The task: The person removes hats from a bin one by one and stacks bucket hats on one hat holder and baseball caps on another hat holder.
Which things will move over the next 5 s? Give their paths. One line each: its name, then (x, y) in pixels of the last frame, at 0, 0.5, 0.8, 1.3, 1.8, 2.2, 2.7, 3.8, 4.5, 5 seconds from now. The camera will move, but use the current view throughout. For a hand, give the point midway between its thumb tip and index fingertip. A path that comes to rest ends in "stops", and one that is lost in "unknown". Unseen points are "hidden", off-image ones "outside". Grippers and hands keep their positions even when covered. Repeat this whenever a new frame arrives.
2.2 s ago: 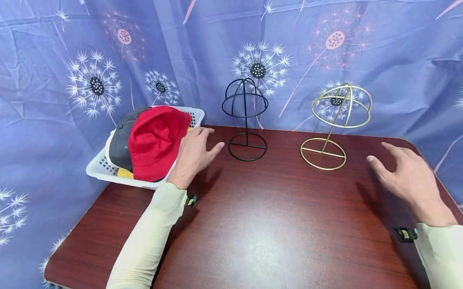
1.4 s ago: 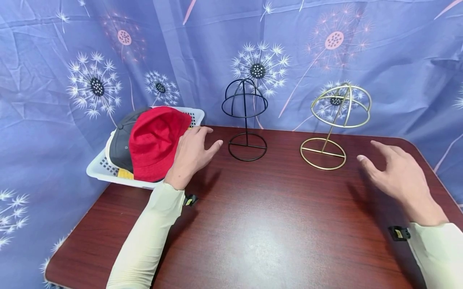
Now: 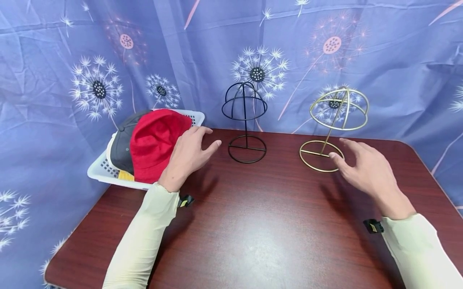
left hand: (217, 137) (215, 137) (213, 137) (209, 135) (203, 133) (197, 132) (187, 129) (164, 120) (153, 118) (152, 118)
right hand: (339, 147) (320, 147) (309, 145) (290, 144) (266, 145) (249, 148) (233, 152) (198, 161) (180, 167) (170, 176)

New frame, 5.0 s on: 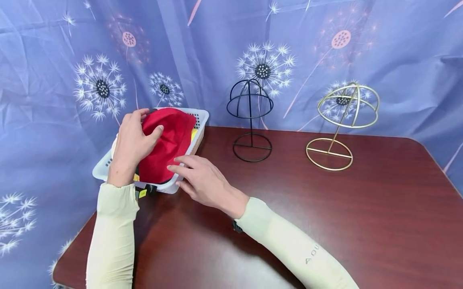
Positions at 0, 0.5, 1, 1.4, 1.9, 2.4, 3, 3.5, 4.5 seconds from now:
red bucket hat: (167, 144) (167, 143) (167, 144) (168, 143) (169, 143) (169, 140) (169, 134) (167, 128) (170, 122)
left hand: (156, 117) (154, 119) (158, 127) (158, 130) (160, 127) (156, 123) (156, 117) (152, 114) (151, 108)

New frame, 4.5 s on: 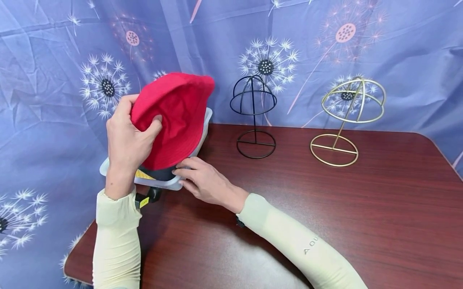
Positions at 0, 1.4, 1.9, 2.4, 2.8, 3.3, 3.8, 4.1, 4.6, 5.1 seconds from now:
red bucket hat: (173, 119) (191, 120) (198, 127) (208, 129) (215, 132) (220, 131) (228, 129) (236, 129) (244, 132) (243, 138)
left hand: (154, 106) (167, 105) (174, 105) (185, 109) (193, 115) (197, 118) (204, 123) (211, 127) (219, 134) (225, 136)
right hand: (179, 178) (220, 142) (233, 129) (241, 126) (247, 120) (250, 111) (257, 115) (261, 113) (267, 117) (259, 124)

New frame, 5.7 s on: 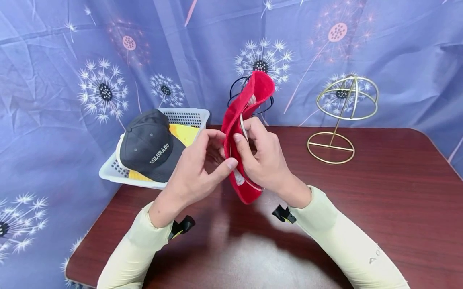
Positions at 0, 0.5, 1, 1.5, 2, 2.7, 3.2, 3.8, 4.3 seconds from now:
red bucket hat: (239, 133) (232, 133) (224, 116) (225, 106) (234, 104) (241, 103) (239, 99) (235, 92) (233, 103)
left hand: (233, 149) (216, 139) (186, 125) (166, 115) (167, 111) (178, 111) (171, 108) (167, 113) (165, 116)
right hand: (238, 135) (243, 130) (270, 116) (294, 103) (307, 96) (309, 94) (308, 96) (308, 97) (303, 103)

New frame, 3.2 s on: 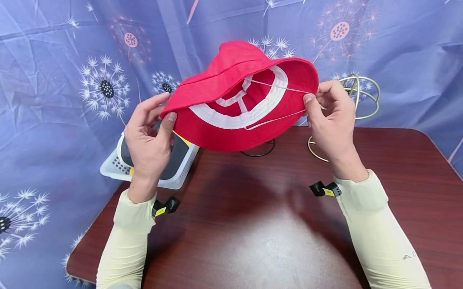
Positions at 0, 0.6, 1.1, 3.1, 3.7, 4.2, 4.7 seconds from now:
red bucket hat: (241, 96) (238, 89) (235, 101) (270, 113) (269, 121) (270, 119) (288, 111)
left hand: (173, 105) (170, 110) (167, 113) (202, 128) (221, 123) (224, 119) (237, 110)

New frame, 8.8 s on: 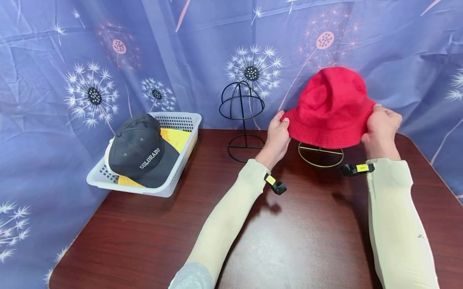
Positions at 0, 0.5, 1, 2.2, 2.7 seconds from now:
red bucket hat: (331, 109) (330, 112) (329, 120) stops
left hand: (289, 114) (288, 117) (291, 124) stops

